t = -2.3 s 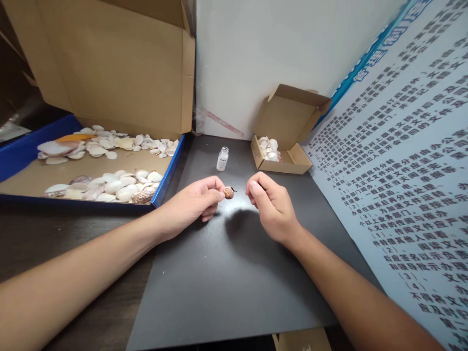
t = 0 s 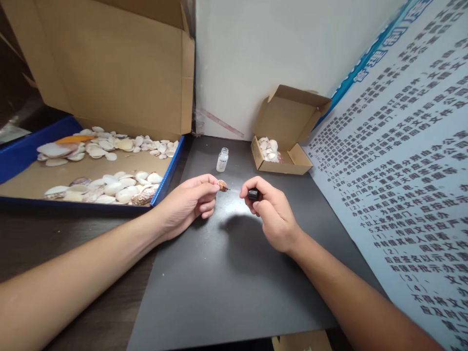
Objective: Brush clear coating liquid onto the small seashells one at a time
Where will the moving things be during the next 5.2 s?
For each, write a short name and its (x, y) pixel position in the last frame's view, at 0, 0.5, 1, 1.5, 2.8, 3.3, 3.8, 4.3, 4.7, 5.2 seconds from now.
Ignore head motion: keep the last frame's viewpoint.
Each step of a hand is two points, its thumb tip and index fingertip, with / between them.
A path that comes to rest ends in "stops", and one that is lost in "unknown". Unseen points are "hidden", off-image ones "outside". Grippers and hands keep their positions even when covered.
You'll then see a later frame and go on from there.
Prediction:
right hand: (256, 203)/(245, 201) (257, 204)/(247, 204) (257, 203)/(252, 206) (259, 197)/(253, 199) (256, 200)/(252, 204) (256, 199)/(252, 204) (258, 199)/(253, 203) (254, 200)/(253, 207) (253, 199)/(252, 206) (252, 200)/(248, 207)

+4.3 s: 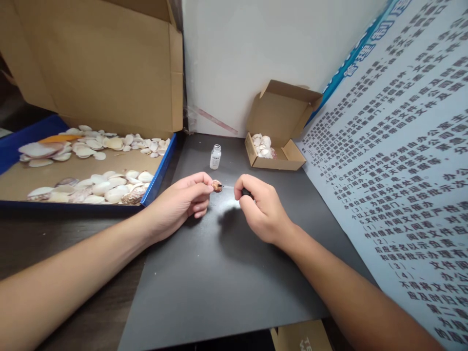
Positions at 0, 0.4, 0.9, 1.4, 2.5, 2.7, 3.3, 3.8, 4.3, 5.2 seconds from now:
small brown seashell: (217, 186) (217, 186) (217, 185) (217, 184) (215, 189) (215, 190) (215, 189) (214, 191) (213, 190) (211, 193)
right hand: (246, 196)/(244, 203) (244, 195)/(243, 202) (243, 196)/(240, 203) (241, 200)/(237, 206) (242, 199)/(240, 207) (242, 201)/(238, 209) (242, 199)/(241, 206) (240, 205)/(237, 211) (241, 206)/(237, 206) (239, 207)/(236, 212)

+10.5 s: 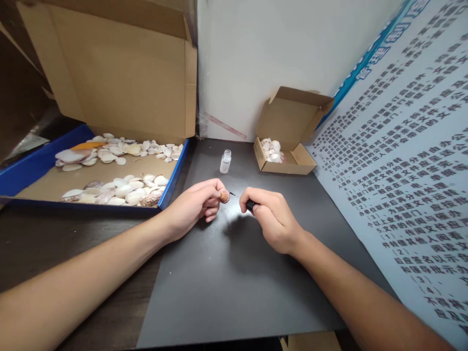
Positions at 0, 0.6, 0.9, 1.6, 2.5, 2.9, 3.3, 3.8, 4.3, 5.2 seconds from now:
left hand: (225, 198)/(222, 199) (226, 196)/(222, 198) (225, 196)/(221, 199) (225, 197)/(221, 199) (224, 192)/(222, 197) stops
right hand: (255, 209)/(247, 220) (254, 213)/(246, 222) (257, 214)/(248, 223) (255, 213)/(248, 223) (257, 212)/(246, 220) (255, 211)/(245, 219) (254, 212)/(243, 220) (252, 211)/(243, 220) (250, 214)/(239, 224) (248, 214)/(238, 223)

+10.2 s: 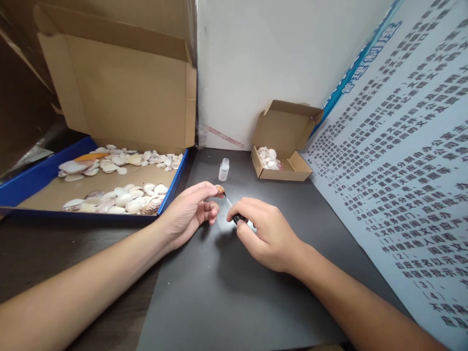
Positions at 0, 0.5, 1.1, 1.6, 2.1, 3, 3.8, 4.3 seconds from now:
brush with black cap handle: (235, 214) (237, 212) (236, 214) (240, 210) (237, 212) (237, 212) (237, 202) (233, 203)
right hand: (241, 224)/(230, 227) (242, 221)/(231, 224) (242, 221)/(231, 225) (244, 219)/(233, 223) (241, 221)/(229, 222) (238, 219)/(227, 221) (241, 211)/(226, 211) (240, 207)/(228, 213)

